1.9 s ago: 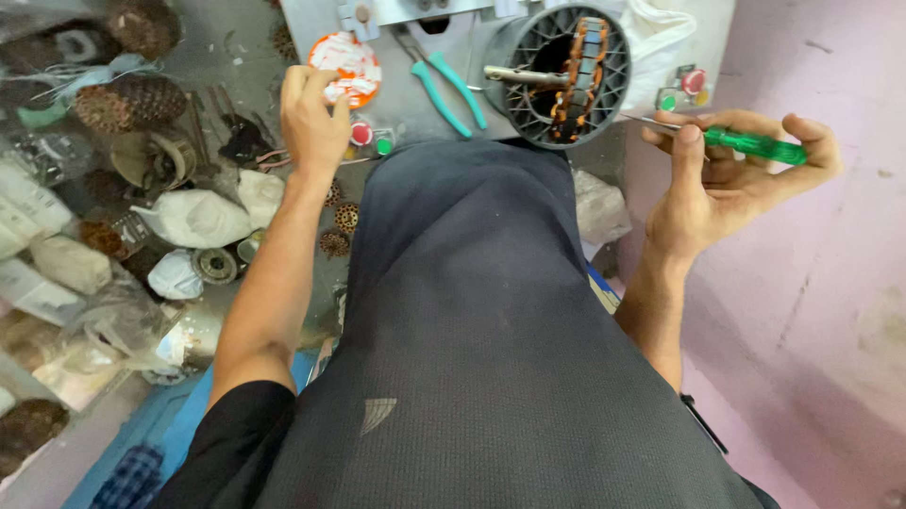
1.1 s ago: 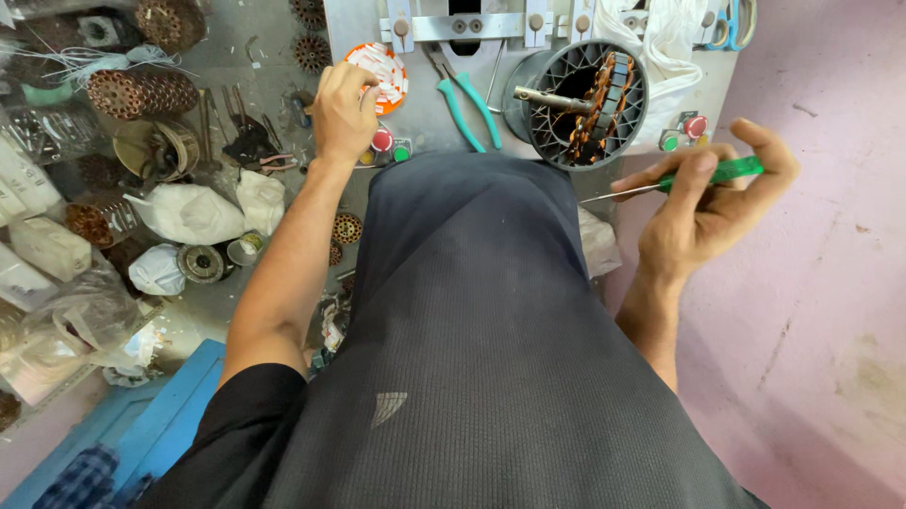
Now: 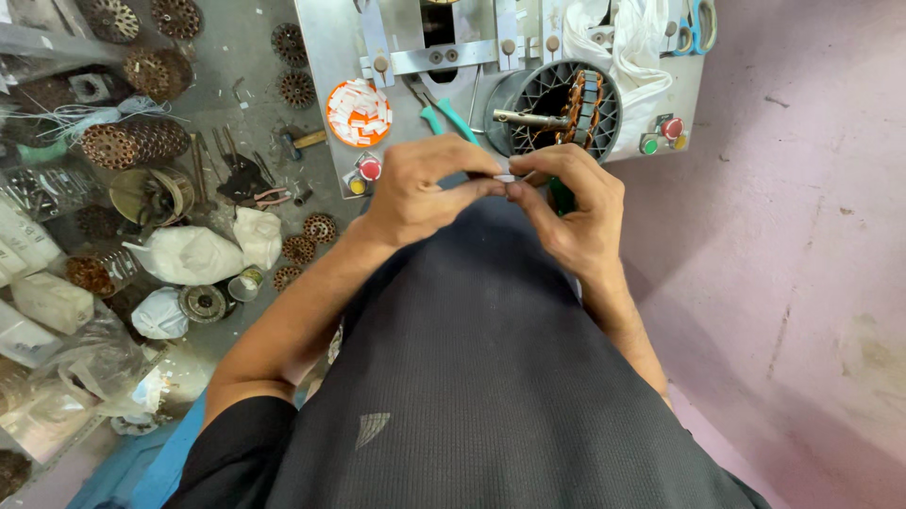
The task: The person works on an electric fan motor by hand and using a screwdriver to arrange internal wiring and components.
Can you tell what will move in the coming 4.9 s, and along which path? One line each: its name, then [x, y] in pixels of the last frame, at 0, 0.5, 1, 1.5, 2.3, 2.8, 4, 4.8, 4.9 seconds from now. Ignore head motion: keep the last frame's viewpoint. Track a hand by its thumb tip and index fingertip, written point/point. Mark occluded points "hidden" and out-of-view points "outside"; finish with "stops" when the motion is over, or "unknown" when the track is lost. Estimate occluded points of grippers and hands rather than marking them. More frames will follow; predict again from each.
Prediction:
green-handled screwdriver: [561, 195] [585, 207] [621, 187] [607, 183] [619, 151] [639, 145] [628, 163] [659, 169] [660, 168]
copper-wound stator with steel shaft: [583, 116] [583, 116] [577, 129] [571, 135] [568, 142] [574, 145] [585, 143] [551, 120] [551, 120]
small white insulation strip: [505, 178] [535, 184] [591, 152] [584, 141] [581, 141] [585, 147] hidden hidden hidden
left hand: [487, 179]/[485, 162] [526, 186]/[526, 176] [559, 152]/[560, 119] [563, 152]/[589, 117] [565, 144]/[589, 117] [558, 163]/[589, 120] [568, 169]/[597, 103] outside outside
right hand: [513, 185]/[524, 162] [543, 190]/[554, 178] [597, 156]/[605, 151] [585, 148]/[597, 146] [592, 149]/[591, 139] [586, 149]/[597, 137] [600, 147]/[625, 119] [654, 156]/[692, 149] [653, 158]/[694, 148]

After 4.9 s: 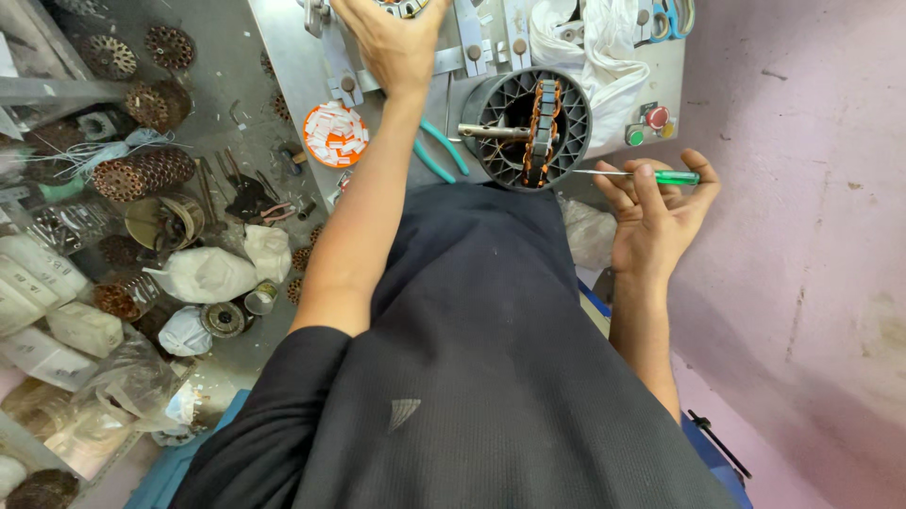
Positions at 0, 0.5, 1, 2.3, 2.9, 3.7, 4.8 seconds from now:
green-handled screwdriver: [654, 177] [661, 172] [666, 163] [660, 166] [644, 182] [619, 204] [636, 161]
copper-wound stator with steel shaft: [542, 133] [542, 133] [542, 133] [542, 133] [561, 146] [563, 149] [572, 151]
round stator with white slots and copper coils: [401, 4] outside [433, 38] stops
left hand: outside outside [466, 39]/outside [492, 74]/[461, 26] [580, 195]/[594, 88] [566, 157]/[588, 123] [573, 149]/[594, 124]
right hand: [646, 168]/[687, 153] [651, 164]/[698, 147] [645, 161]/[722, 143] [634, 158]/[736, 156] [614, 171]/[714, 176] [606, 184]/[640, 229] [610, 154]/[657, 161]

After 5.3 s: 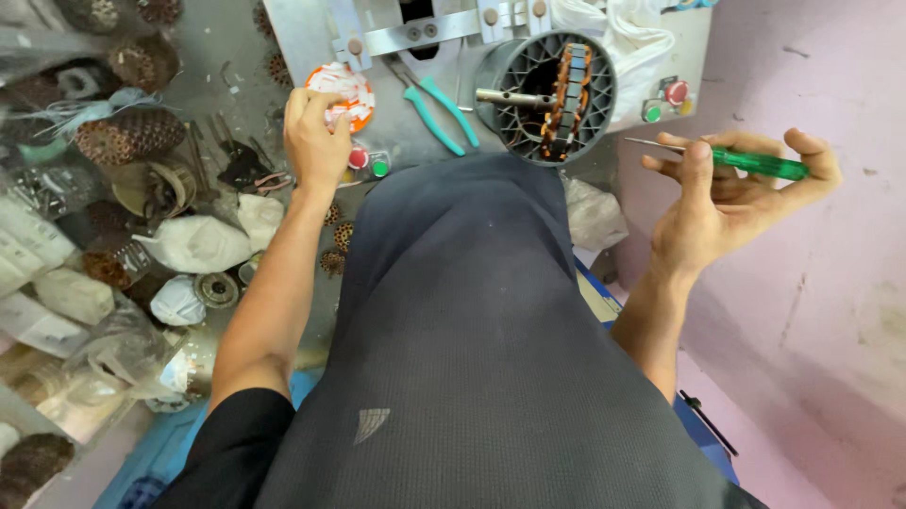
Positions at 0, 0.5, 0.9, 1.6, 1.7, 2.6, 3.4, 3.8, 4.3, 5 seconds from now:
green-handled screwdriver: [725, 157] [723, 149] [699, 160] [469, 134] [460, 138] [506, 162] [602, 196] [630, 157] [616, 156] [616, 136]
small white insulation strip: hidden hidden [337, 99] [413, 143] [416, 152] [458, 147] [557, 163] [598, 113] [595, 106] [591, 98]
left hand: [344, 117]/[339, 101] [347, 112]/[339, 105] [334, 105]/[334, 92] [407, 149]/[391, 120] [406, 152]/[390, 128] [448, 153]/[444, 143] [547, 163]/[551, 151] [565, 108]/[588, 53] [569, 114]/[599, 78] [570, 98]/[601, 73]
right hand: [698, 136]/[790, 141] [691, 132]/[792, 127] [679, 136]/[756, 128] [423, 143]/[430, 133] [426, 144]/[429, 139] [468, 150]/[473, 139] [559, 167]/[572, 158] [598, 118]/[614, 112] [593, 114]/[610, 110] [592, 106]/[601, 97]

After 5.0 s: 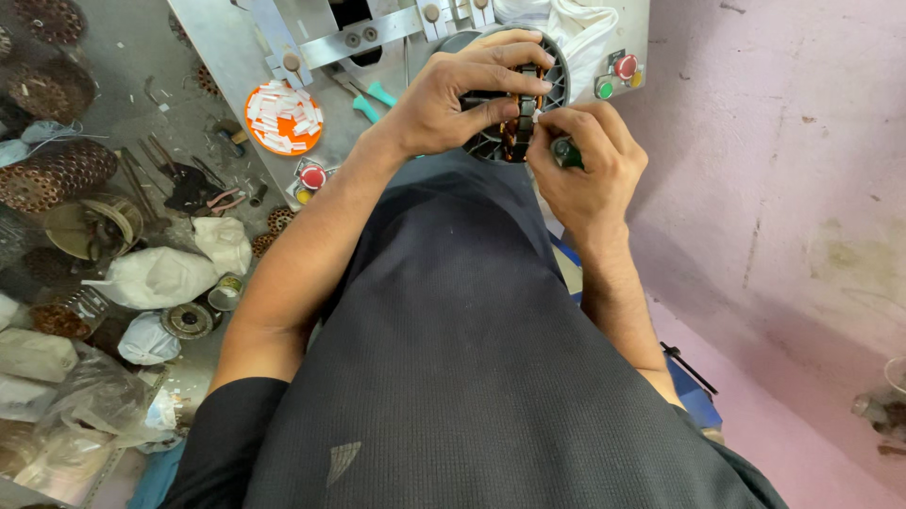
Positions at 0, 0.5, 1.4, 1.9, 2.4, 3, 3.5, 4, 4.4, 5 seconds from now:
green-handled screwdriver: [566, 153] [595, 112] [591, 106] [607, 118] [607, 166] [594, 171] [592, 132] [625, 122] [602, 95] [674, 131]
copper-wound stator with steel shaft: [524, 109] [523, 112] [518, 127] [514, 116] [529, 108] [536, 125] [537, 127] [543, 131] [544, 131] [533, 121]
left hand: [517, 116]/[544, 89] [518, 118]/[541, 90] [510, 153]/[540, 97] [520, 173]/[535, 42] [516, 144]/[520, 58] [517, 123]/[536, 90] [517, 124]/[539, 90] [525, 124]/[548, 101] [525, 128]/[545, 104] [306, 135]/[295, 120]
right hand: [540, 124]/[547, 117] [542, 124]/[550, 111] [533, 123]/[546, 112] [622, 104]/[653, 86] [578, 147]/[668, 167] [574, 155]/[628, 188] [565, 129]/[623, 135] [589, 114]/[673, 103] [582, 100]/[644, 64] [639, 119]/[730, 120]

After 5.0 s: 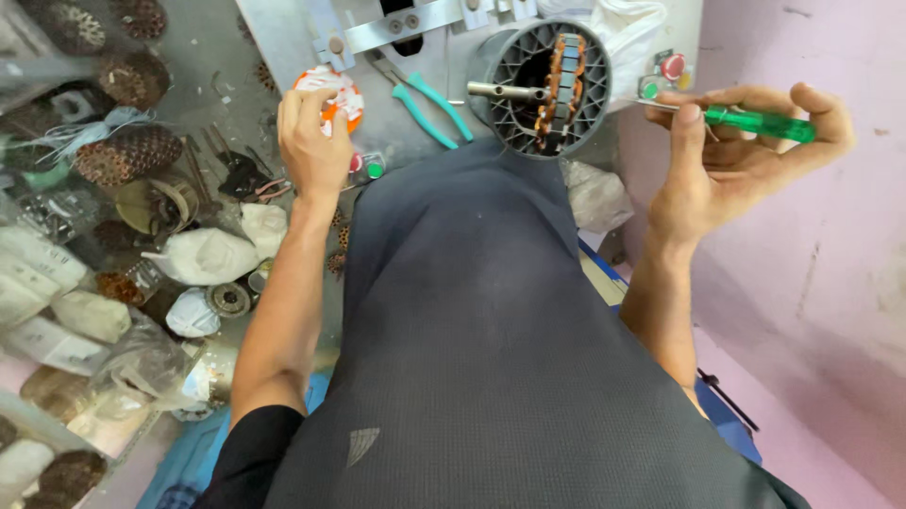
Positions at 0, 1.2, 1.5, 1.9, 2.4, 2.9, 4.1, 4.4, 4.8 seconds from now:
green-handled screwdriver: [725, 117] [556, 161] [567, 169] [560, 170] [601, 161] [583, 165] [646, 169] [642, 167] [624, 160]
copper-wound stator with steel shaft: [562, 93] [562, 93] [562, 93] [562, 93] [562, 93] [562, 93] [573, 92] [582, 108] [574, 104]
small white insulation strip: hidden [469, 135] [509, 150] [514, 150] [555, 119] [536, 130] [611, 127] [609, 127] [590, 117]
left hand: [346, 110]/[337, 94] [446, 150]/[444, 147] [496, 154]/[491, 144] [504, 148]/[504, 140] [465, 38]/outside outside [571, 122]/[602, 48] [558, 123]/[600, 76] [561, 126]/[593, 92]
right hand: [688, 104]/[791, 106] [510, 153]/[512, 129] [519, 148]/[521, 139] [525, 146]/[533, 140] [568, 125]/[573, 118] [540, 137]/[550, 128] [614, 135]/[626, 128] [608, 134]/[622, 129] [591, 124]/[606, 122]

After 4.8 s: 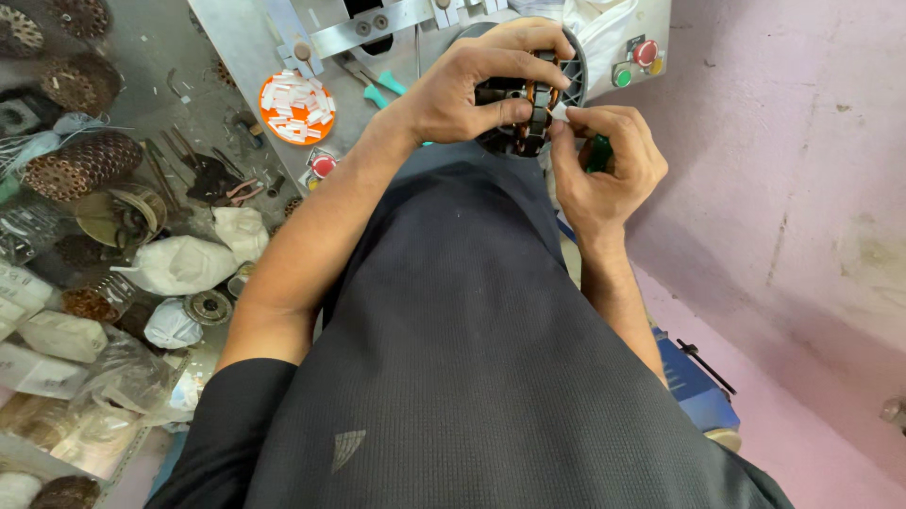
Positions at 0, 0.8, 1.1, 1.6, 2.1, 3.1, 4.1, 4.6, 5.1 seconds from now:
green-handled screwdriver: [597, 154] [579, 138] [606, 114] [607, 108] [605, 105] [631, 160] [633, 144] [658, 63] [721, 93]
copper-wound stator with steel shaft: [539, 105] [535, 105] [536, 109] [534, 115] [535, 124] [528, 136] [535, 115] [549, 94] [557, 72]
left hand: [531, 121]/[560, 85] [538, 105]/[560, 81] [536, 109]/[561, 81] [528, 135]/[562, 76] [526, 139]/[562, 84] [532, 175]/[559, 63] [527, 117]/[555, 78] [541, 99]/[564, 67] [531, 74]/[534, 24]
right hand: [561, 118]/[576, 116] [554, 116]/[558, 112] [557, 117]/[565, 108] [551, 116]/[564, 102] [548, 114]/[568, 105] [605, 149]/[698, 145] [597, 123]/[676, 146] [610, 65]/[705, 27] [686, 59]/[760, 40]

